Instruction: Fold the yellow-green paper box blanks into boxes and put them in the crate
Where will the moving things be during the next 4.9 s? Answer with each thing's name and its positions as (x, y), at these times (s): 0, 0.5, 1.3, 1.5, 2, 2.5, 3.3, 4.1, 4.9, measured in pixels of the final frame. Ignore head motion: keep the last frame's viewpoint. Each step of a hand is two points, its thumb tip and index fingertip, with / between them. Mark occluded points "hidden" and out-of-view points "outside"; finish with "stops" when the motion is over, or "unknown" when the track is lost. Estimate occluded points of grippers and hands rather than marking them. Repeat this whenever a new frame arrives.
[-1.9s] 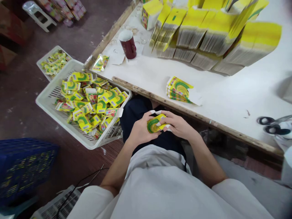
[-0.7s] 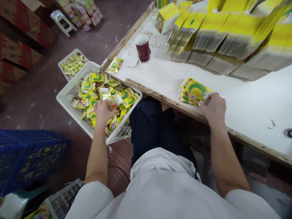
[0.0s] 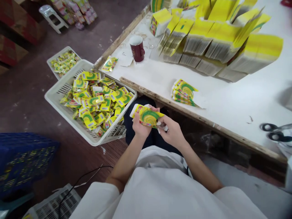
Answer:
yellow-green paper box: (148, 117) (145, 120) (154, 121) (160, 125) (156, 122) (156, 123) (160, 122) (158, 122) hidden
left hand: (135, 112)/(151, 107) (136, 112)/(146, 115) (160, 132)/(154, 116) (163, 133)/(157, 116) (157, 130)/(154, 116) (155, 130)/(153, 117) (160, 130)/(157, 116) (161, 132)/(156, 117) (112, 109)/(122, 108)
right hand: (159, 129)/(158, 127) (151, 131)/(155, 126) (161, 122)/(163, 110) (160, 119)/(156, 112) (160, 123)/(154, 113) (165, 124)/(161, 124) (162, 128)/(161, 114) (167, 125)/(161, 123) (189, 100)/(194, 97)

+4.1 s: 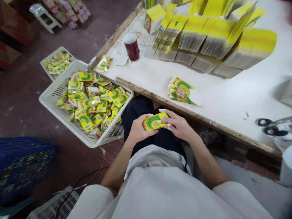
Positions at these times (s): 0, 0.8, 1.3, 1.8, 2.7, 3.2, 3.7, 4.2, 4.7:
yellow-green paper box: (182, 85) (183, 89) (164, 97) (148, 117) (160, 125) (157, 119) (155, 120) (93, 133) (93, 133)
yellow-green paper box: hidden hidden (179, 87) (179, 87) (179, 87) (179, 87) (179, 87) (182, 89) (185, 88)
left hand: (159, 131)/(153, 116) (108, 109)/(118, 109) (135, 114)/(143, 107) unknown
right hand: (164, 124)/(158, 122) (186, 98)/(191, 95) (172, 107)/(178, 102) (153, 125)/(156, 119) (158, 118)/(155, 110) (164, 121)/(155, 113) (156, 127)/(156, 114) (187, 100)/(190, 97) (188, 99)/(195, 94)

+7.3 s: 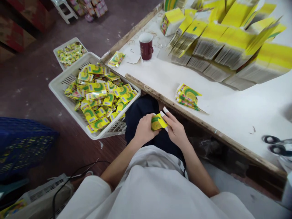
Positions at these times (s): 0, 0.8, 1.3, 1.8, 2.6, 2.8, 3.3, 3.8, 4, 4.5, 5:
yellow-green paper box: (190, 92) (190, 92) (191, 93) (191, 94) (162, 105) (148, 116) (157, 120) (160, 122) (164, 124) (163, 124) (158, 126)
left hand: (159, 129)/(156, 117) (160, 133)/(160, 120) (112, 116)/(97, 111) (106, 121)/(96, 118) (138, 122)/(135, 104) (142, 114)/(156, 109) (153, 119)/(152, 113) (166, 136)/(161, 116) (170, 135)/(163, 117) (167, 135)/(166, 121) (161, 135)/(157, 119)
right hand: (164, 125)/(157, 116) (163, 131)/(160, 128) (192, 106)/(196, 100) (192, 105)/(199, 102) (170, 114)/(175, 112) (154, 126)/(158, 124) (163, 123)/(164, 121) (165, 125)/(169, 118) (169, 122)/(172, 111) (162, 130)/(160, 117) (164, 130)/(158, 126)

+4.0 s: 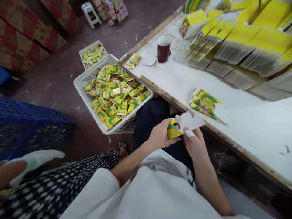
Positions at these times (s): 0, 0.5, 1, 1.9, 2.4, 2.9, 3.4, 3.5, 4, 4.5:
yellow-green paper box: (176, 128) (175, 128) (169, 129) hidden hidden hidden hidden hidden hidden hidden
yellow-green paper box: (207, 99) (207, 99) (207, 99) (206, 102) (208, 101) (162, 121) (173, 124) (177, 125) (174, 126) (183, 131)
left hand: (181, 140)/(174, 121) (177, 140)/(177, 125) (170, 139)/(168, 122) (154, 112)/(148, 108) (161, 117)/(157, 114) (156, 120)/(168, 113) (171, 122)/(168, 116) (168, 119)/(167, 116) (184, 140)/(177, 121) (189, 142)/(184, 121)
right hand: (182, 127)/(186, 116) (172, 134)/(172, 121) (175, 134)/(169, 130) (206, 109)/(213, 111) (203, 108)/(219, 110) (168, 131)/(172, 126) (176, 127)/(177, 123) (186, 126)/(186, 123) unknown

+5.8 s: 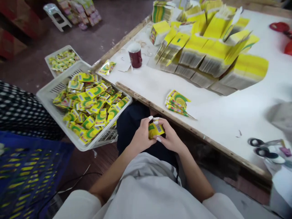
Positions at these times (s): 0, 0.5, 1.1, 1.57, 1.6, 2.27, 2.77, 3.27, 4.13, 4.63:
yellow-green paper box: (156, 129) (94, 94) hidden hidden hidden hidden hidden hidden hidden hidden
yellow-green paper box: (180, 99) (180, 102) (189, 96) (156, 103) (157, 103) (157, 102) (163, 108) (169, 114) (156, 119) (127, 101)
left hand: (155, 137)/(153, 118) (115, 105)/(98, 96) (143, 103)/(135, 96) (153, 104)/(159, 96) (152, 102)/(160, 97) (155, 99)/(152, 97) (170, 126)/(165, 103) (170, 124)/(168, 111) (159, 130)/(156, 110) (130, 108)/(121, 95)
right hand: (154, 136)/(153, 125) (183, 107)/(188, 107) (187, 107)/(196, 106) (161, 116)/(162, 117) (161, 117)/(162, 117) (162, 113)/(163, 109) (169, 116)/(163, 115) unknown

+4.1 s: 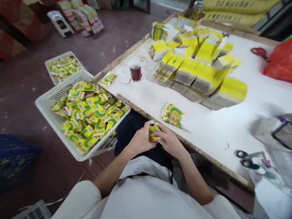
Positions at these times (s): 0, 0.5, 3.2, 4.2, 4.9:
yellow-green paper box: (154, 133) (127, 113) hidden hidden hidden
yellow-green paper box: (175, 113) (178, 114) (156, 123) (155, 130) (156, 128)
left hand: (156, 142)/(154, 123) (130, 120)/(122, 108) (149, 114)/(152, 116) (162, 139)/(161, 122) (158, 136)/(155, 124)
right hand: (160, 137)/(151, 136) (177, 125)/(179, 119) (162, 123)/(162, 125) (155, 127)/(154, 118) (159, 134)/(156, 129)

